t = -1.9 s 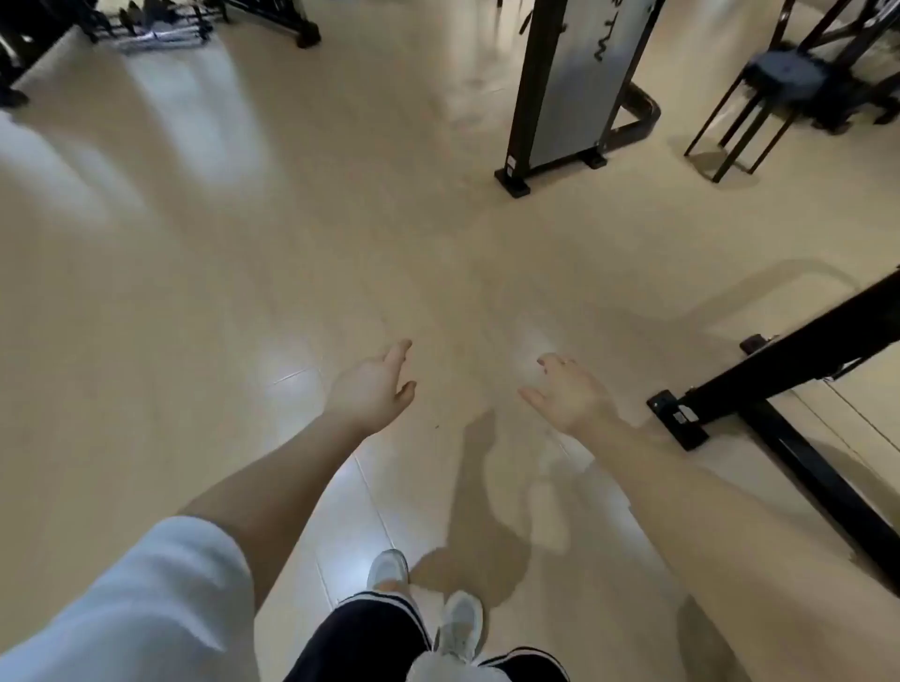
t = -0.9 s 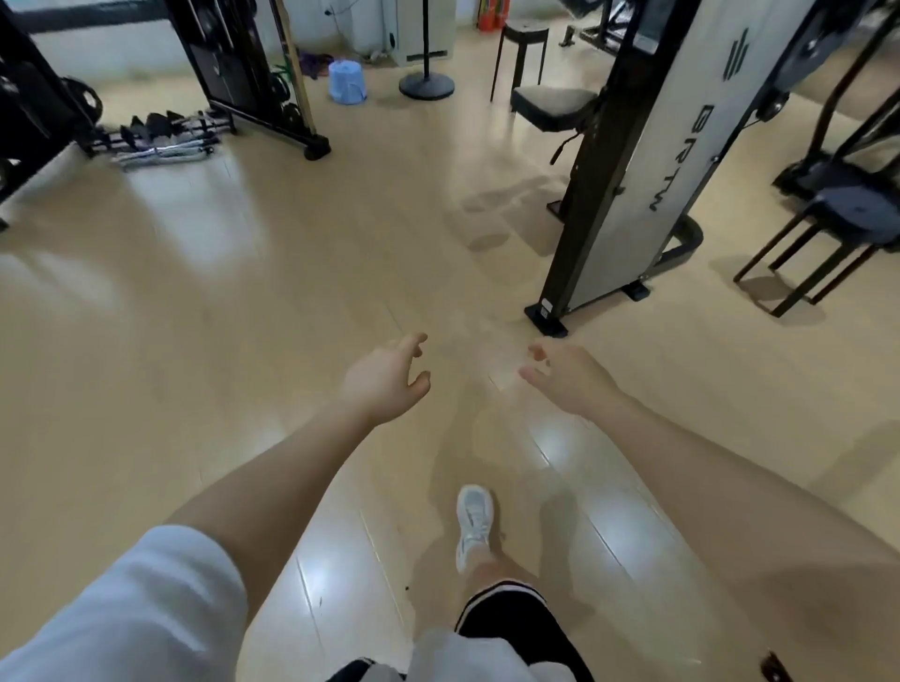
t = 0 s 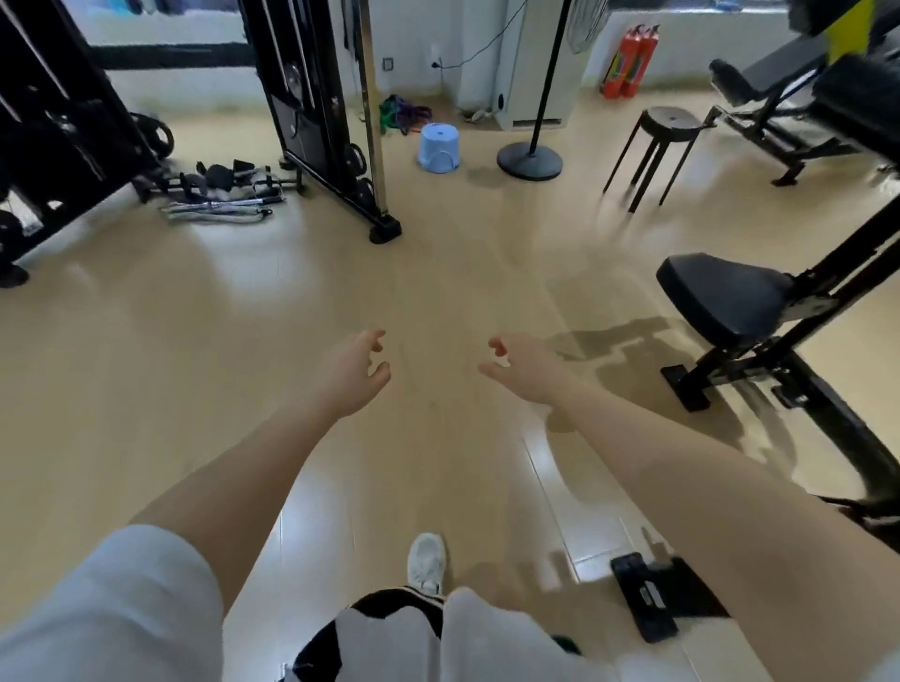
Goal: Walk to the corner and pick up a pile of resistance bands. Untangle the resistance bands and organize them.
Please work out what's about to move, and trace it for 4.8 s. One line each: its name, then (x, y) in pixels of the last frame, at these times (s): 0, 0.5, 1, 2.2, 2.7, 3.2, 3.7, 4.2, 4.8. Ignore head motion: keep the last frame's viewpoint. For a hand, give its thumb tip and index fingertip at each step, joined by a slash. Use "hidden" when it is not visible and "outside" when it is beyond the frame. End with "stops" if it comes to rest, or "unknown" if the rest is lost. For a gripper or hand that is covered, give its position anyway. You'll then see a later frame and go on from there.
black resistance band: hidden (404, 118) (404, 118) (404, 118) (404, 118) (404, 118) (404, 118) (379, 115) (370, 75)
purple resistance band: (409, 114) (409, 114) (409, 114) (409, 114) (409, 114) (409, 114) (409, 114) (409, 114) (395, 100)
orange resistance band: hidden (417, 129) (417, 129) (417, 129) (417, 129) (417, 129) (417, 129) (417, 129) (406, 111)
left hand: (386, 359)/(383, 325) (486, 147)/(487, 129) (430, 63)/(425, 56) (384, 5)/(376, 4) outside (367, 36)/(364, 39) (384, 115)/(382, 119) (379, 111)/(377, 114) (365, 69)/(361, 71)
right hand: (478, 361)/(492, 341) (532, 163)/(545, 167) (465, 70)/(472, 73) (410, 10)/(412, 17) outside/(407, 7) (389, 47)/(393, 53) (411, 127)/(404, 130) (378, 112)/(377, 115) (375, 76)/(374, 77)

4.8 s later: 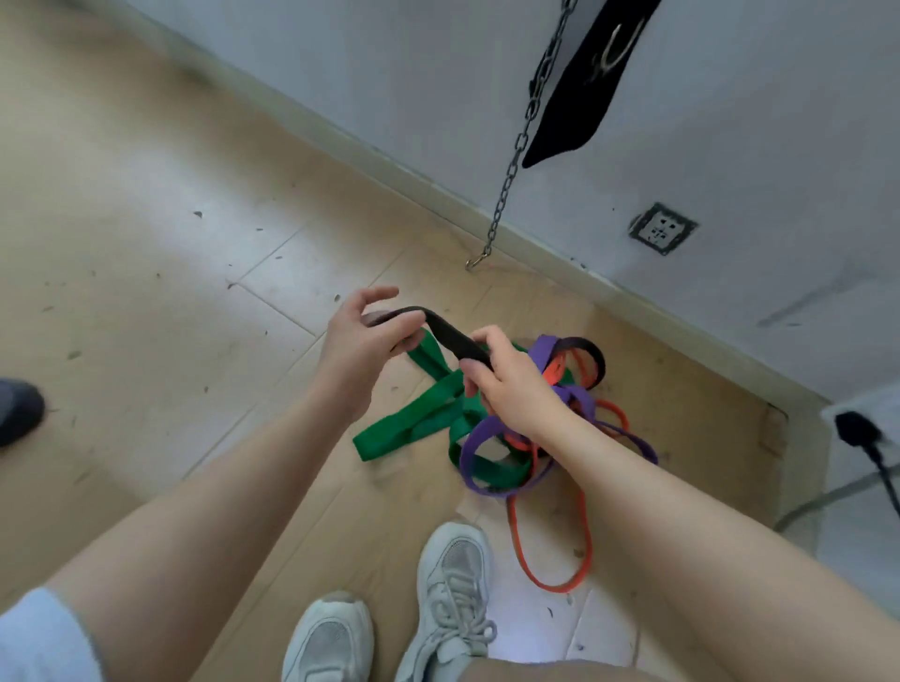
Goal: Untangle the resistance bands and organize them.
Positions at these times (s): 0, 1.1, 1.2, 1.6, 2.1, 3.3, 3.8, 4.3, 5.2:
black resistance band: (443, 332) (469, 361) (450, 330) (527, 356) (452, 383) (349, 396) (473, 414) (625, 475) (763, 342)
purple resistance band: (541, 415) (427, 629) (418, 603) (450, 538) (459, 515) (402, 469) (529, 525) (578, 586) (612, 671)
green resistance band: (436, 408) (436, 408) (436, 408) (436, 408) (436, 408) (436, 408) (436, 408) (436, 408) (498, 481)
orange resistance band: (548, 478) (466, 641) (469, 612) (481, 552) (435, 537) (405, 503) (529, 484) (564, 625) (576, 639)
left hand: (417, 309)/(403, 296) (411, 102)/(490, 130) outside/(464, 14) (467, 393)/(499, 388) (479, 376)/(465, 358) (330, 393)/(316, 373) (410, 381)/(409, 347) (647, 418)/(628, 360) (751, 478)/(770, 424)
right hand: (461, 358)/(462, 350) (431, 589)/(420, 427) (436, 483)/(421, 405) (533, 332)/(517, 332) (490, 378)/(477, 393) (404, 444)/(417, 431) (687, 422)/(687, 387) (666, 525)/(675, 468) outside

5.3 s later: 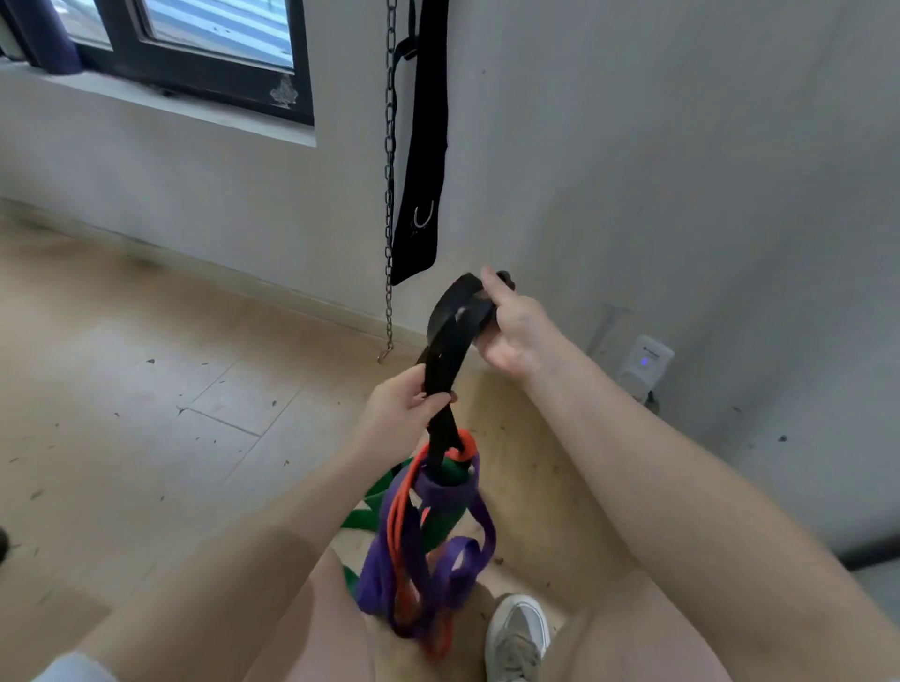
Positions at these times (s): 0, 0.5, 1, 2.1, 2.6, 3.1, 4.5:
black resistance band: (449, 349) (396, 392) (383, 406) (385, 405) (394, 399) (384, 387) (344, 517)
purple resistance band: (429, 548) (405, 548) (411, 534) (407, 543) (413, 520) (406, 530) (401, 500)
green resistance band: (415, 506) (404, 495) (417, 475) (431, 478) (440, 456) (420, 440) (403, 483)
orange resistance band: (415, 527) (393, 491) (393, 487) (431, 439) (478, 394) (404, 451) (408, 536)
left hand: (446, 393)/(455, 381) (377, 366)/(387, 368) (379, 393)/(372, 387) (393, 405)/(383, 390) (396, 401)/(386, 390) (383, 379)/(381, 379) (401, 386)/(406, 385)
right hand: (480, 267)/(464, 285) (418, 464)/(414, 434) (450, 430)/(438, 388) (440, 395)/(447, 415) (532, 365)/(525, 362) (419, 444)/(430, 417) (396, 446)/(393, 422)

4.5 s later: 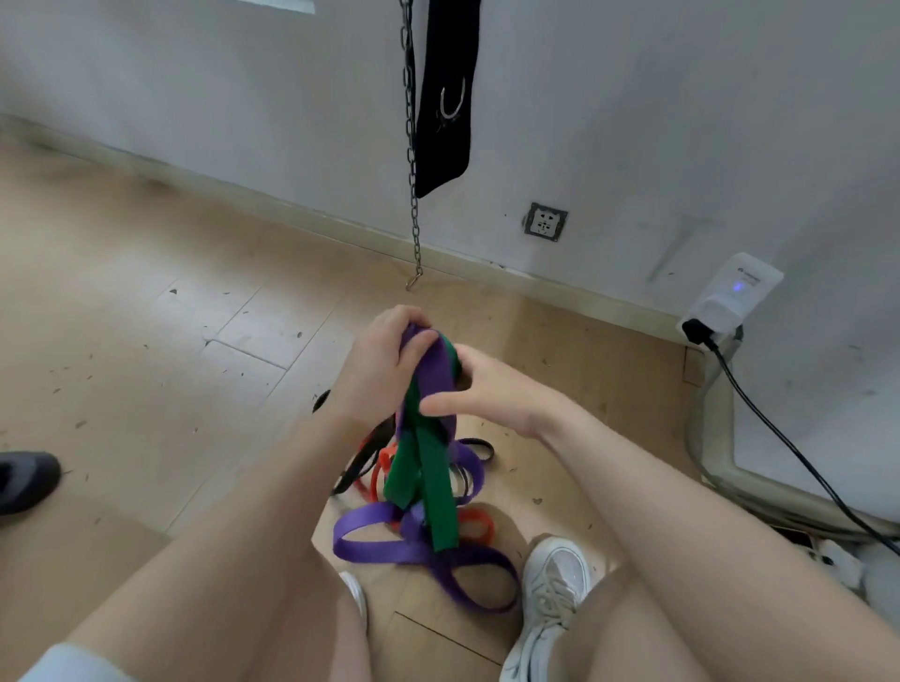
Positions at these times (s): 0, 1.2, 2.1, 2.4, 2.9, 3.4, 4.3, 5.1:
black resistance band: (363, 457) (363, 457) (363, 457) (371, 533) (384, 497) (407, 419) (378, 496) (378, 496)
purple resistance band: (429, 450) (455, 306) (445, 356) (448, 396) (446, 368) (488, 229) (430, 354) (447, 392)
green resistance band: (425, 450) (511, 597) (511, 597) (511, 627) (497, 542) (491, 461) (441, 428) (441, 428)
orange resistance band: (408, 492) (408, 492) (408, 492) (417, 557) (437, 517) (451, 486) (428, 473) (428, 473)
left hand: (423, 323)/(429, 321) (465, 110)/(475, 176) (442, 281)/(434, 233) (448, 249)/(452, 232) (432, 294)/(463, 314) (450, 310)/(453, 289) (383, 324)/(387, 305) (381, 374)/(376, 355)
right hand: (419, 397)/(415, 367) (438, 295)/(464, 227) outside/(514, 69) (473, 312)/(437, 323) (481, 262)/(470, 264) (556, 80)/(552, 85) (466, 384)/(462, 381) (468, 484)/(450, 471)

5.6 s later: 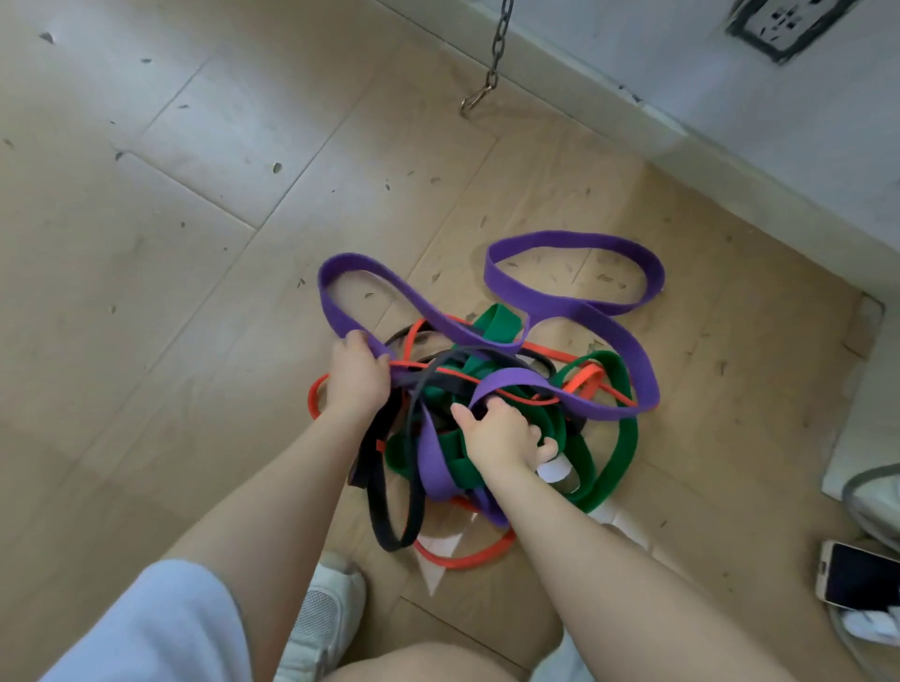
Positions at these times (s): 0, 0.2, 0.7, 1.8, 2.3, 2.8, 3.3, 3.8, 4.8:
black resistance band: (390, 464) (390, 464) (390, 464) (478, 526) (521, 498) (621, 411) (670, 305) (600, 379) (683, 331)
green resistance band: (513, 415) (513, 415) (649, 617) hidden hidden hidden hidden hidden hidden
orange resistance band: (457, 408) (448, 414) (559, 557) hidden hidden hidden hidden hidden hidden
left hand: (376, 351)/(363, 339) (398, 353)/(387, 354) (596, 401)/(626, 346) unknown
right hand: (464, 401)/(480, 412) (490, 386)/(498, 416) outside unknown

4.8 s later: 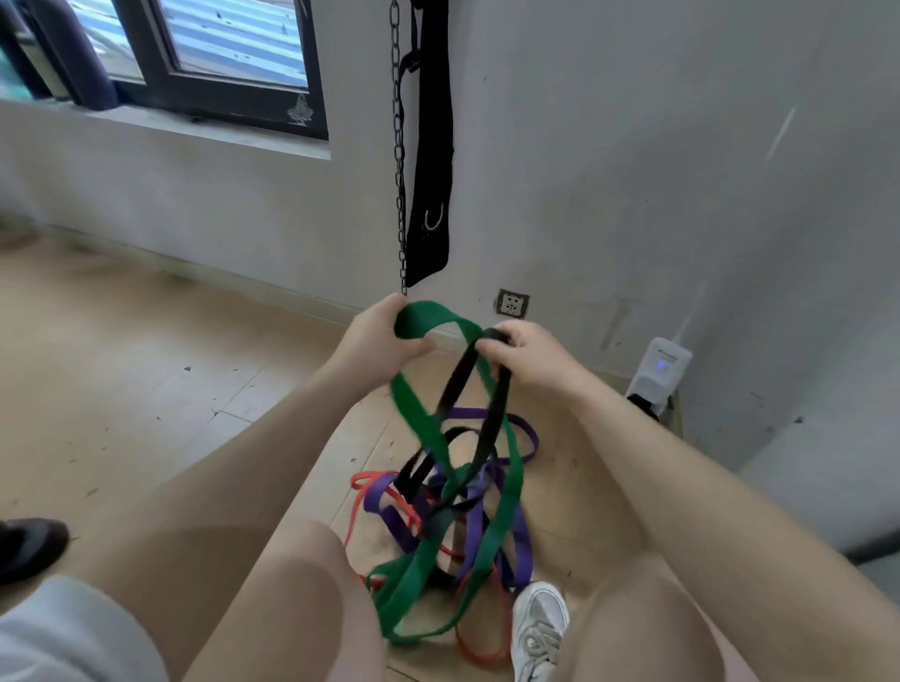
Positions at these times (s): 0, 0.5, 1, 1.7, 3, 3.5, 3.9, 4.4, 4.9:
black resistance band: (471, 408) (525, 357) (496, 319) (466, 391) (447, 334) (442, 318) (458, 309) (458, 338) (457, 373)
purple resistance band: (464, 506) (464, 506) (464, 506) (464, 506) (435, 471) (439, 512) stops
green resistance band: (443, 464) (446, 511) (420, 561) stops
left hand: (435, 336)/(423, 323) (419, 400)/(409, 373) (491, 361)/(496, 335) (466, 322)/(481, 333) (398, 348)/(417, 343) (435, 261)/(450, 254) (464, 245)/(457, 220) (447, 249)/(442, 250) (447, 389)/(457, 384)
right hand: (477, 341)/(478, 353) (546, 235)/(540, 239) (515, 196)/(501, 154) (469, 394)/(463, 389) (485, 206)/(467, 209) (467, 193)/(463, 198) (492, 224)/(485, 220) (430, 390)/(429, 392) (475, 317)/(458, 323)

